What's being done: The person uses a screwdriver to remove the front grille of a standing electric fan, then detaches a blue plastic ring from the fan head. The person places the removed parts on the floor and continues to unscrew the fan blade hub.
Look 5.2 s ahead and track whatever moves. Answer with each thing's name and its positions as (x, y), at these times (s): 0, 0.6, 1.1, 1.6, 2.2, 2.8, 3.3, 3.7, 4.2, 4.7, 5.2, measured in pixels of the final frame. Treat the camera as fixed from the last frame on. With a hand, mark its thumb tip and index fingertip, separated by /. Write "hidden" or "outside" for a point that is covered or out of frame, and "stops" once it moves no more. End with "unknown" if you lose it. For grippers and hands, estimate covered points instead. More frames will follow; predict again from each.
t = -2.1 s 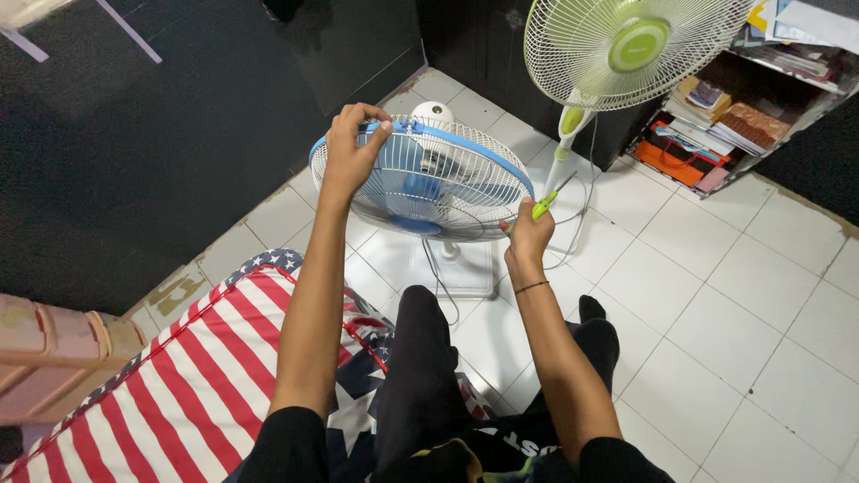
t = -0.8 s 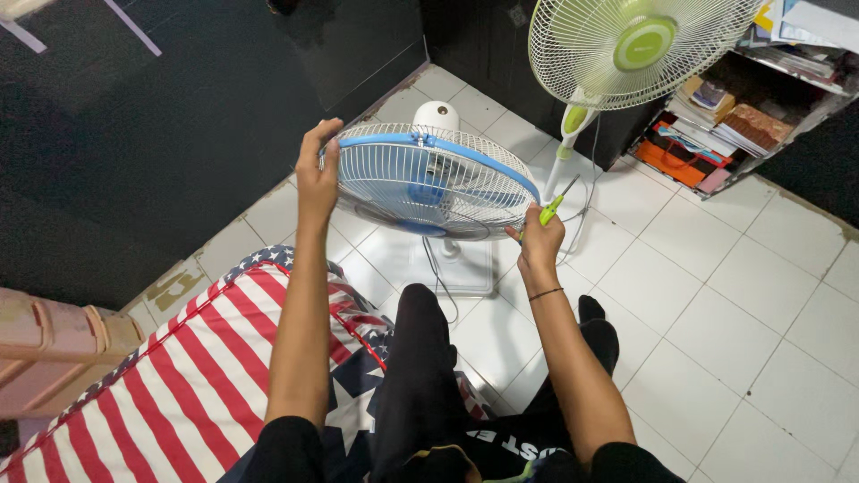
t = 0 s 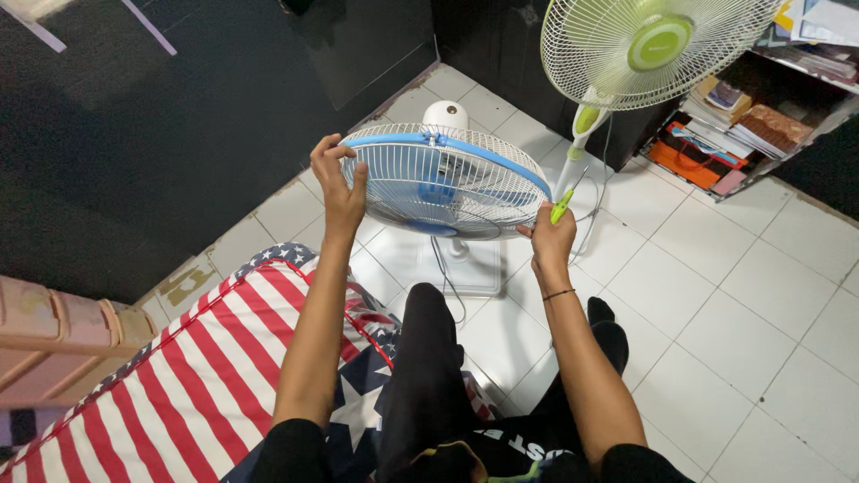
green-handled screwdriver: (562, 204) (571, 191) (571, 202) (571, 212) (578, 211) (472, 117) (433, 107) (448, 97) (493, 90) (608, 158) (629, 204)
white front grille with blue center: (435, 195) (443, 190) (447, 203) (445, 219) (448, 213) (433, 211) (426, 213) (426, 214) (422, 219) (441, 222) (484, 227)
blue plastic ring: (446, 141) (446, 141) (446, 141) (446, 141) (446, 141) (435, 137) (420, 120) (434, 109) (510, 170) (566, 180) (532, 153)
left hand: (363, 160)/(353, 153) (371, 151)/(356, 149) (367, 161)/(360, 155) (363, 181)/(360, 190) (367, 167)/(360, 178) (352, 160)/(347, 176) (340, 164)/(336, 178) (333, 164)/(328, 183) (324, 166)/(317, 186) (333, 159)/(328, 180) (397, 148)/(386, 172)
right hand: (544, 203)/(539, 207) (554, 190)/(548, 202) (553, 201)/(546, 204) (550, 213)/(547, 218) (558, 212)/(557, 223) (449, 142)/(466, 120) (429, 128)/(438, 117) (441, 118)/(462, 117) (480, 104)/(489, 92) (578, 170)/(581, 160) (600, 216)/(601, 200)

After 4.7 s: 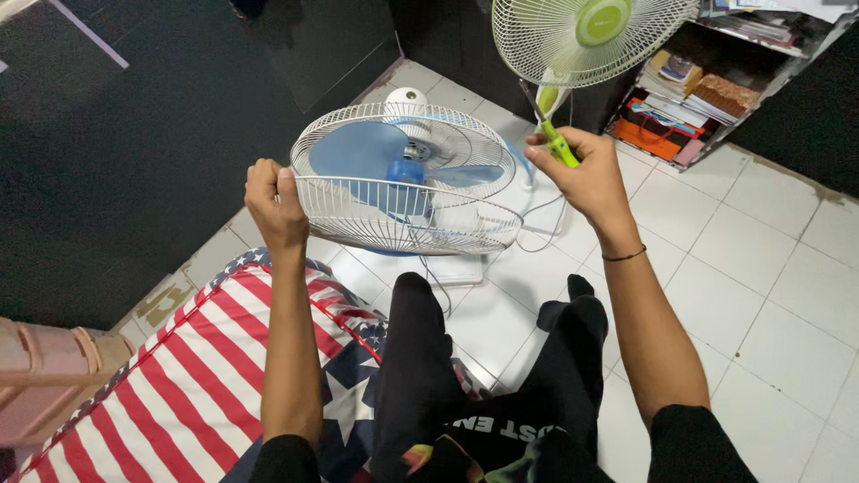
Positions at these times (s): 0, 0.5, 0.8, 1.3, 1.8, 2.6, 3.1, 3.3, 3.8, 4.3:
green-handled screwdriver: (554, 138) (579, 180) (687, 193) (743, 278) (765, 239) (771, 204) (731, 234) (735, 250) (714, 261) (715, 250)
white front grille with blue center: (405, 219) (444, 217) (493, 229) (546, 257) (574, 248) (602, 250) (600, 236) (618, 238) (632, 236) (630, 228)
blue plastic ring: (521, 164) (477, 178) (454, 185) stops
left hand: (285, 167)/(283, 189) (349, 149)/(341, 175) (424, 167)/(410, 192) (488, 196)/(486, 213) (530, 204)/(521, 215) (563, 260)/(551, 253) (565, 245)/(553, 239) (568, 249)/(561, 243) (560, 228)/(558, 221) (554, 215)/(553, 210)
right hand: (527, 153)/(530, 143) (554, 195)/(553, 180) (647, 198)/(659, 223) (701, 280)/(708, 295) (728, 254)/(740, 256) (752, 225)/(758, 220) (712, 241)/(720, 236) (715, 251)/(723, 247) (697, 257)/(705, 256) (697, 239)/(702, 242)

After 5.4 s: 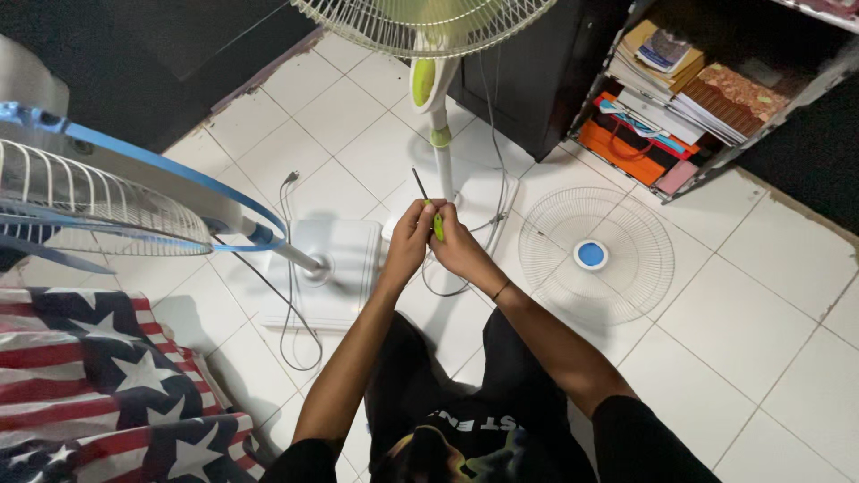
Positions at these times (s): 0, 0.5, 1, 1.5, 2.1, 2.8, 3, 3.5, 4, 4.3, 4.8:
green-handled screwdriver: (436, 220) (366, 185) (347, 164) (337, 172) (352, 172) (367, 199) (380, 199) (292, 155) (254, 188) (230, 183) (241, 201)
white standing fan with blue blades: (148, 195) (148, 195) (148, 195) (148, 195) (148, 195) (148, 195) (148, 195) (137, 194) (189, 172) (188, 179) (185, 183)
green and white standing fan: (428, 83) (428, 83) (437, 87) (414, 51) (385, 27) stops
left hand: (430, 206)/(444, 206) (363, 170)/(374, 181) (355, 157)/(362, 170) (345, 164)/(350, 178) (354, 163)/(364, 173) (373, 201)/(354, 186) (292, 219)/(200, 277) (159, 252)/(51, 282) (247, 296)/(190, 336) (301, 311)/(284, 311) (253, 338)/(212, 344)
right hand: (429, 231)/(435, 203) (432, 150)/(470, 131) (430, 124)/(449, 115) (411, 98)/(423, 91) (378, 111)/(383, 89) (386, 215)/(380, 225) (365, 223)/(380, 223) (278, 174)/(262, 159) (216, 186)/(205, 177) (214, 203)/(199, 168) (235, 209)/(222, 171)

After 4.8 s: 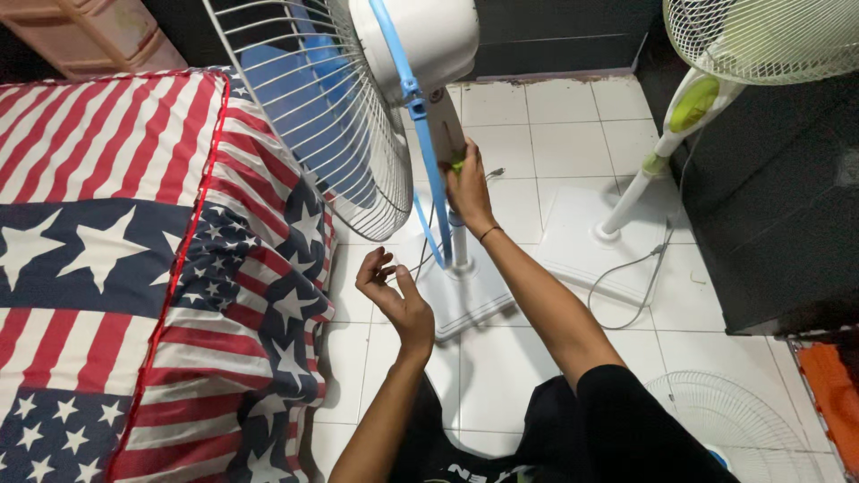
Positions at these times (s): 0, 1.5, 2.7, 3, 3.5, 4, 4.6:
green-handled screwdriver: (458, 162) (514, 224) (490, 176) (483, 178) (487, 193) (479, 198) (483, 189)
blue plastic ring: (421, 127) (463, 131) stops
white standing fan with blue blades: (423, 121) (402, 129) stops
left hand: (401, 270)/(375, 253) (408, 64)/(462, 43) (435, 83)/(469, 81) (435, 84)/(469, 84) (427, 86)/(461, 87) (434, 91)/(467, 88) (440, 89)/(469, 88)
right hand: (449, 165)/(463, 133) (475, 226)/(472, 215) (499, 204)/(502, 187) (495, 206)/(496, 189) (510, 201)/(489, 185) (501, 195)/(467, 220) (473, 211)/(487, 215)

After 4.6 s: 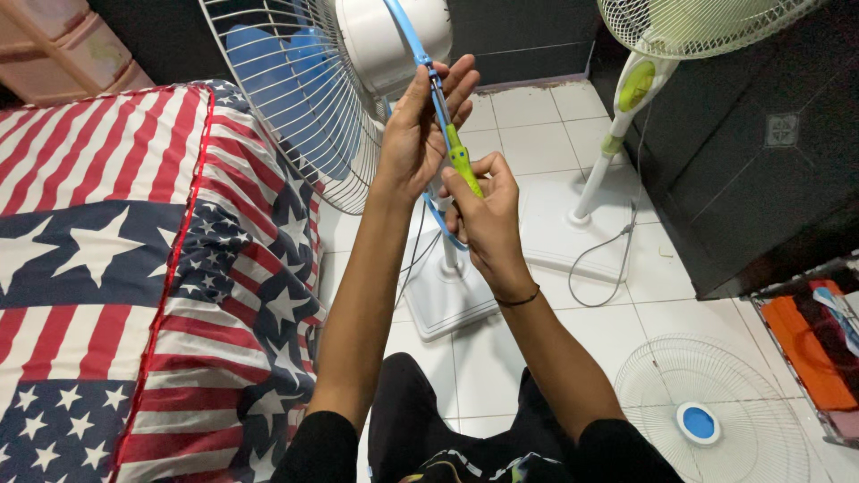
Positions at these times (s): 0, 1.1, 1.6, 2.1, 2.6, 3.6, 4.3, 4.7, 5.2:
right hand: (452, 172)/(464, 178) (455, 173)/(477, 165) (453, 178)/(477, 170) (459, 182)/(478, 161) (455, 182)/(477, 169) (463, 178)/(467, 178) (459, 184)/(473, 178) (467, 183)/(467, 175) (480, 176)/(476, 155)

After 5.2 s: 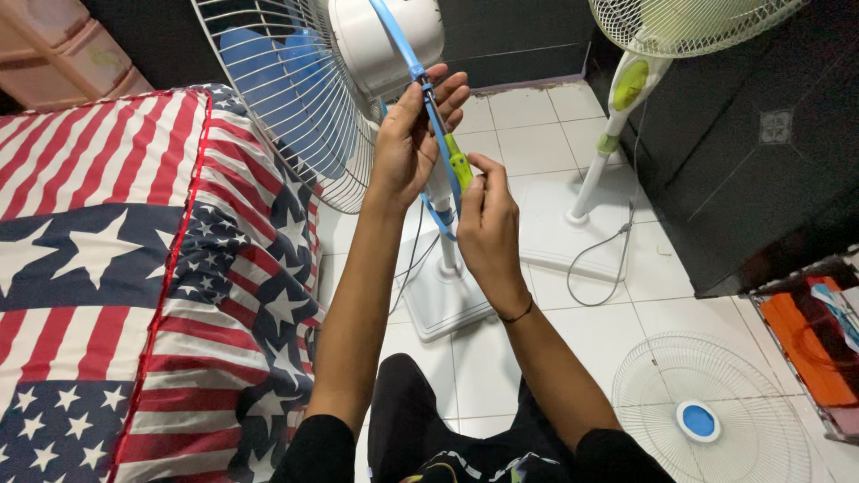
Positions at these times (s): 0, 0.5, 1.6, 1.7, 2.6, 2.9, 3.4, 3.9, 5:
right hand: (475, 176)/(471, 155) (455, 187)/(470, 173) (454, 182)/(457, 173) (449, 184)/(457, 180) (456, 173)/(476, 178) (464, 179)/(469, 171) stops

